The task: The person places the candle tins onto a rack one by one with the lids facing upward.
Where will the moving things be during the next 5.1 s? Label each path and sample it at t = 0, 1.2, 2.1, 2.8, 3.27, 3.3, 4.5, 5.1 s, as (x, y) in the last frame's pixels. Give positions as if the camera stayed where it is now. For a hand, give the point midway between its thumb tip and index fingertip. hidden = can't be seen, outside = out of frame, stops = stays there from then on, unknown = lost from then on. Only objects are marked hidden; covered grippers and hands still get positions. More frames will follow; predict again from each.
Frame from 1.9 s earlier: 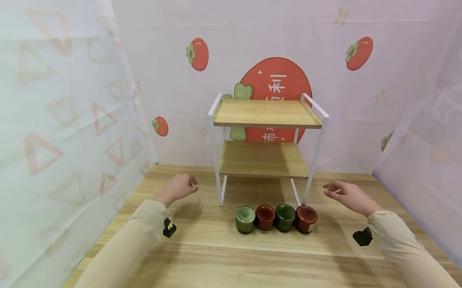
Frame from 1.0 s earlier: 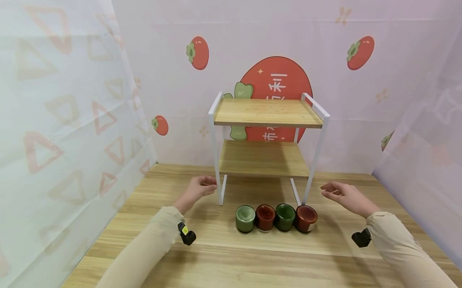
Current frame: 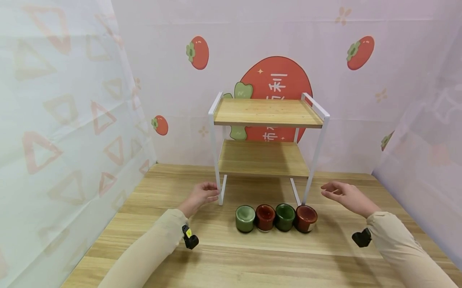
right hand: (323, 192) (320, 193) (309, 209) (307, 213) (306, 215) (306, 215) (305, 220) (310, 217)

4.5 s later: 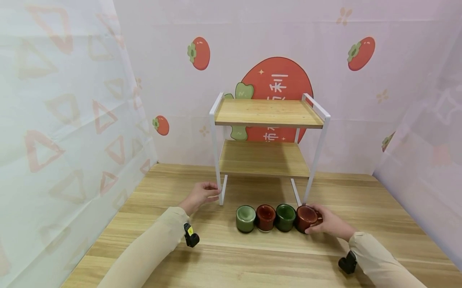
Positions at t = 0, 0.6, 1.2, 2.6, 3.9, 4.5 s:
amber candle jar with black lid: (306, 219) (312, 216) (311, 196) (293, 202) (264, 120) (247, 93)
right hand: (306, 220) (311, 218) (309, 195) (294, 198) (263, 110) (245, 84)

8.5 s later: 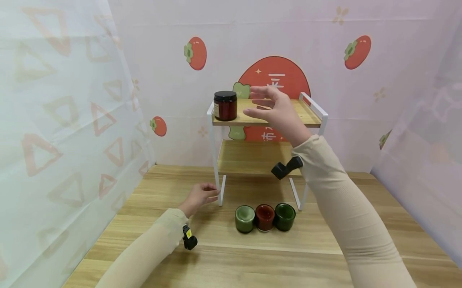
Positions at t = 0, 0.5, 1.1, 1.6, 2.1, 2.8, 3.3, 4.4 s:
right hand: (247, 99) (267, 122) (277, 162) (283, 191) (287, 208) (288, 213) (286, 216) (285, 219)

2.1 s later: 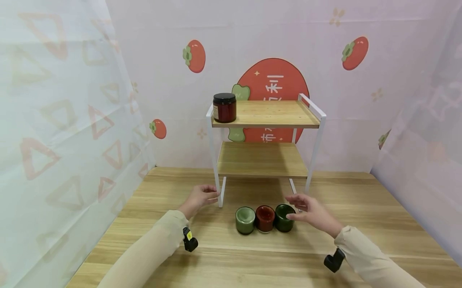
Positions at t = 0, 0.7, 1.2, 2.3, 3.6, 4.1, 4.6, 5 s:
dark green candle jar with black lid: (284, 218) (284, 218) (285, 218) (285, 218) (293, 191) (291, 196) (292, 190) (294, 181)
right hand: (287, 208) (288, 213) (286, 217) (285, 220) (294, 189) (292, 190) (293, 187) (295, 178)

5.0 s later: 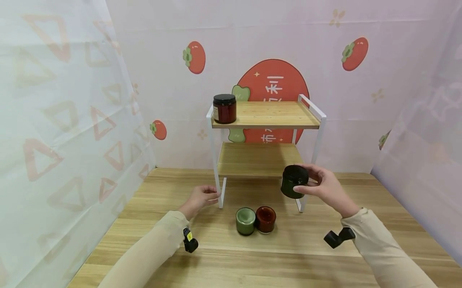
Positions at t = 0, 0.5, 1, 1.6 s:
dark green candle jar with black lid: (295, 182) (288, 161) (272, 123) (256, 93)
right hand: (296, 179) (289, 155) (273, 115) (255, 84)

